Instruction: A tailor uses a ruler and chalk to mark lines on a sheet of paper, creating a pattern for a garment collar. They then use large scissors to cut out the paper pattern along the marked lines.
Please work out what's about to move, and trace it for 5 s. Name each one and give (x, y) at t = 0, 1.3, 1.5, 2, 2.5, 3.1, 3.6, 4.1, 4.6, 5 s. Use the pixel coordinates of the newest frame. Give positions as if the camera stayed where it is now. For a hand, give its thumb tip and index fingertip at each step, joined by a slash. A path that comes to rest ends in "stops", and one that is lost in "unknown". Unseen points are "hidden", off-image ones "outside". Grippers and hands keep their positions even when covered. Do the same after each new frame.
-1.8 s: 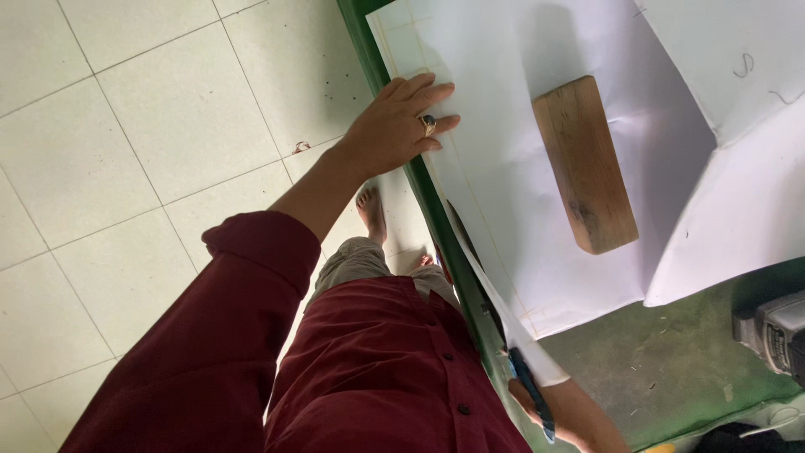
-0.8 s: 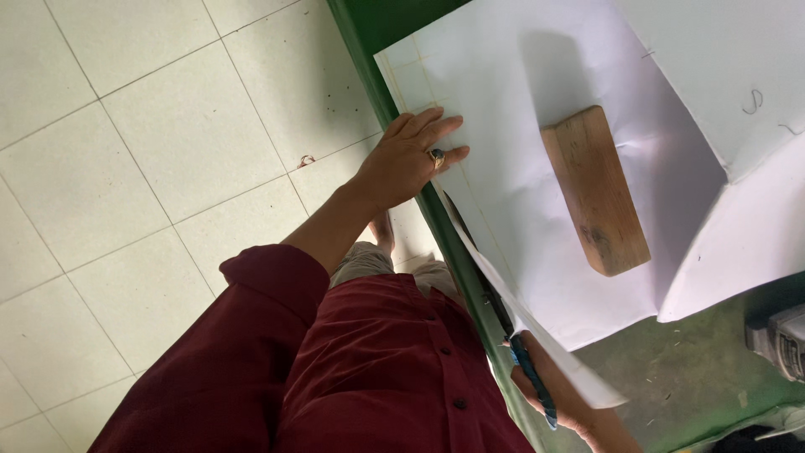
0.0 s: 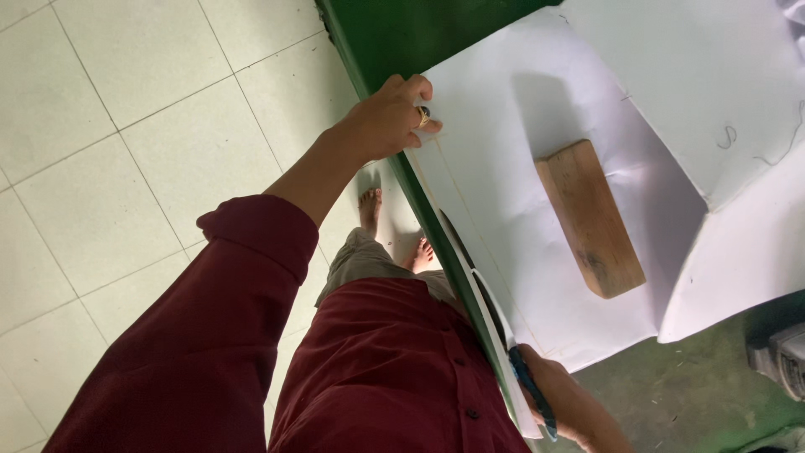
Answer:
large scissors with blue handles: (493, 312) (476, 280) (469, 266) (463, 254) (458, 250) (451, 234) (444, 214) (437, 206) (433, 202) (441, 228)
thin white paper offcut strip: (501, 325) (501, 325) (501, 325) (501, 325) (501, 325) (501, 325) (501, 325) (501, 325) (436, 202) outside
left hand: (419, 142)/(422, 139) (417, 107)/(435, 124) (417, 109)/(431, 121) (421, 101)/(437, 115) (422, 102)/(437, 112) (417, 104)/(434, 111) (420, 108)/(436, 112) (424, 104)/(433, 103) (398, 105)/(385, 108) outside
right hand: (522, 388)/(518, 380) (501, 356)/(500, 350) (494, 344)/(487, 331) (486, 332)/(484, 319) (483, 324)/(483, 312) (471, 304)/(476, 301) (459, 287)/(457, 277) (467, 290)/(453, 264) (456, 259)/(454, 271) (447, 291)/(447, 275)

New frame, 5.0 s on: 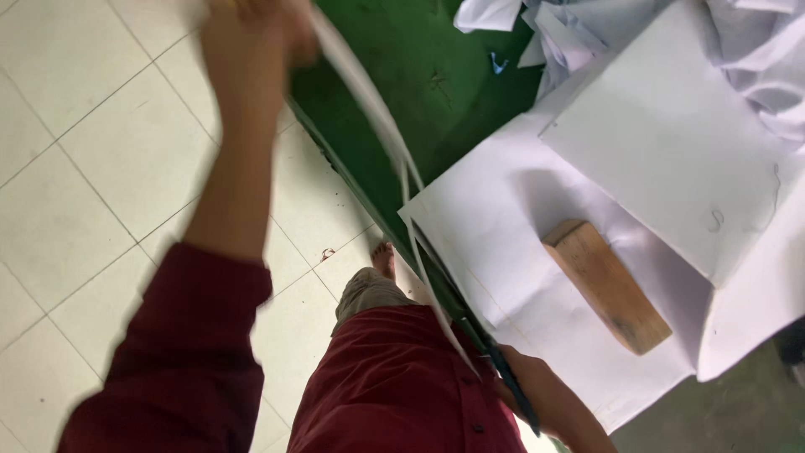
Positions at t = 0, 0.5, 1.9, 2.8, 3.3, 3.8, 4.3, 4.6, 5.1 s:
large scissors with blue handles: (470, 321) (532, 410) outside outside outside outside (638, 451) (635, 444) (618, 430)
left hand: (280, 50)/(261, 58) (417, 56)/(400, 46) (573, 413)/(546, 355) (576, 415)/(547, 352) (575, 414)/(546, 352) (574, 414)/(546, 352) (575, 414)/(549, 355) (574, 415)/(549, 356) (547, 385)/(550, 361)
right hand: (490, 386)/(486, 366) outside outside outside outside outside outside outside outside

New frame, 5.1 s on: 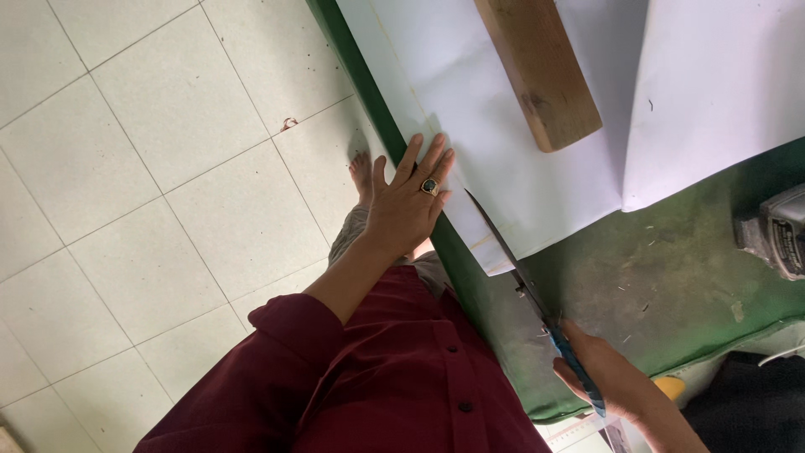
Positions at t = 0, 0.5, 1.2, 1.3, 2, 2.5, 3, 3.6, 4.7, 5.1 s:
large scissors with blue handles: (526, 288) (525, 292) (515, 280) (502, 252) (483, 212) (482, 214) (465, 179) (460, 163) (439, 130) (427, 105)
left hand: (446, 194)/(452, 157) (411, 113)/(399, 109) (401, 103)/(399, 107) (396, 95)/(399, 99) (390, 89)/(398, 91) (382, 83)/(388, 89) (381, 84)/(392, 88) (349, 5)/outside outside outside
right hand: (558, 368)/(558, 358) (555, 370)/(557, 369) (534, 343)/(522, 325) (522, 329)/(514, 315) (499, 297)/(496, 279) (506, 299)/(498, 278) (487, 241)/(481, 250) (477, 209)/(477, 225) (468, 211)/(462, 201) (444, 184)/(445, 176)

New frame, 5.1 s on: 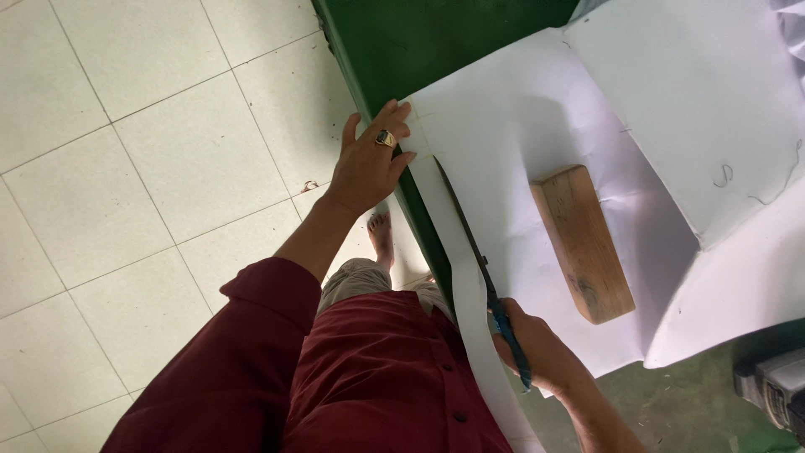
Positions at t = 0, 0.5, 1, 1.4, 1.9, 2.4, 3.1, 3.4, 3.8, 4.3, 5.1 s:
large scissors with blue handles: (482, 262) (474, 253) (470, 237) (463, 219) (460, 209) (467, 230) outside outside outside outside (516, 451)
long white paper collar strip: (467, 283) (467, 283) (467, 283) (467, 283) (467, 283) (452, 289) (519, 414) (508, 440) (540, 367) (526, 356) (522, 334)
left hand: (410, 160)/(406, 145) (397, 144)/(407, 117) (393, 142)/(405, 117) (397, 147)/(401, 114) (400, 147)/(404, 118) (410, 142)/(394, 111) outside outside (475, 263)/(467, 259) outside (574, 425)/(565, 418)
right hand: (499, 344)/(496, 329) (498, 337)/(491, 331) (483, 319)/(483, 306) (472, 305)/(473, 284) (468, 292)/(469, 273) (483, 310)/(485, 288) outside outside outside outside outside

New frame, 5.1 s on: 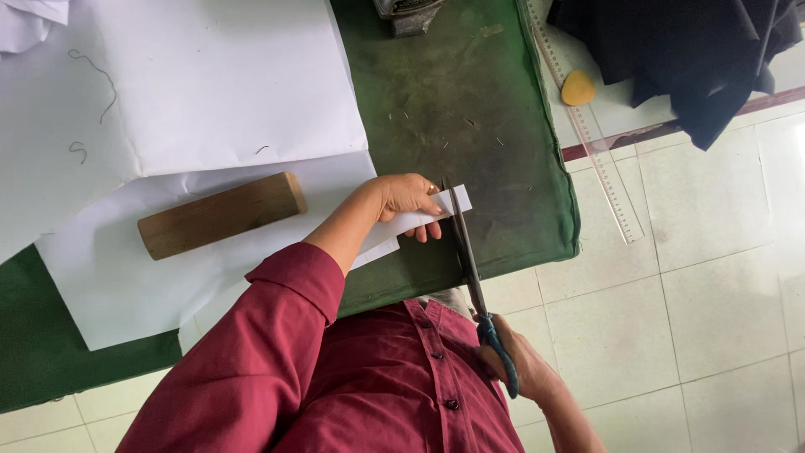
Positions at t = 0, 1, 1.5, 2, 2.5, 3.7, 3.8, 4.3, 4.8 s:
large scissors with blue handles: (472, 277) (495, 150) (464, 144) (464, 144) (464, 144) (516, 248) (522, 276) (517, 299) (510, 303)
long white paper collar strip: (367, 247) (331, 217) (257, 255) (230, 320) (274, 289) (357, 258) (356, 260) (355, 257) (363, 255)
left hand: (444, 220)/(446, 222) (134, 17)/outside outside (42, 362)/(27, 359) (105, 316)/(29, 355) (424, 229)/(420, 232) (425, 228)/(420, 232) (428, 231)/(409, 223) (437, 235)/(438, 230)
right hand: (476, 353)/(472, 336) (504, 240)/(524, 190) (305, 315)/(285, 242) (397, 278)/(402, 276) (404, 268)/(411, 269) (514, 312)/(527, 300) (524, 347)/(540, 348) (526, 370)/(536, 380) (530, 376)/(529, 378)

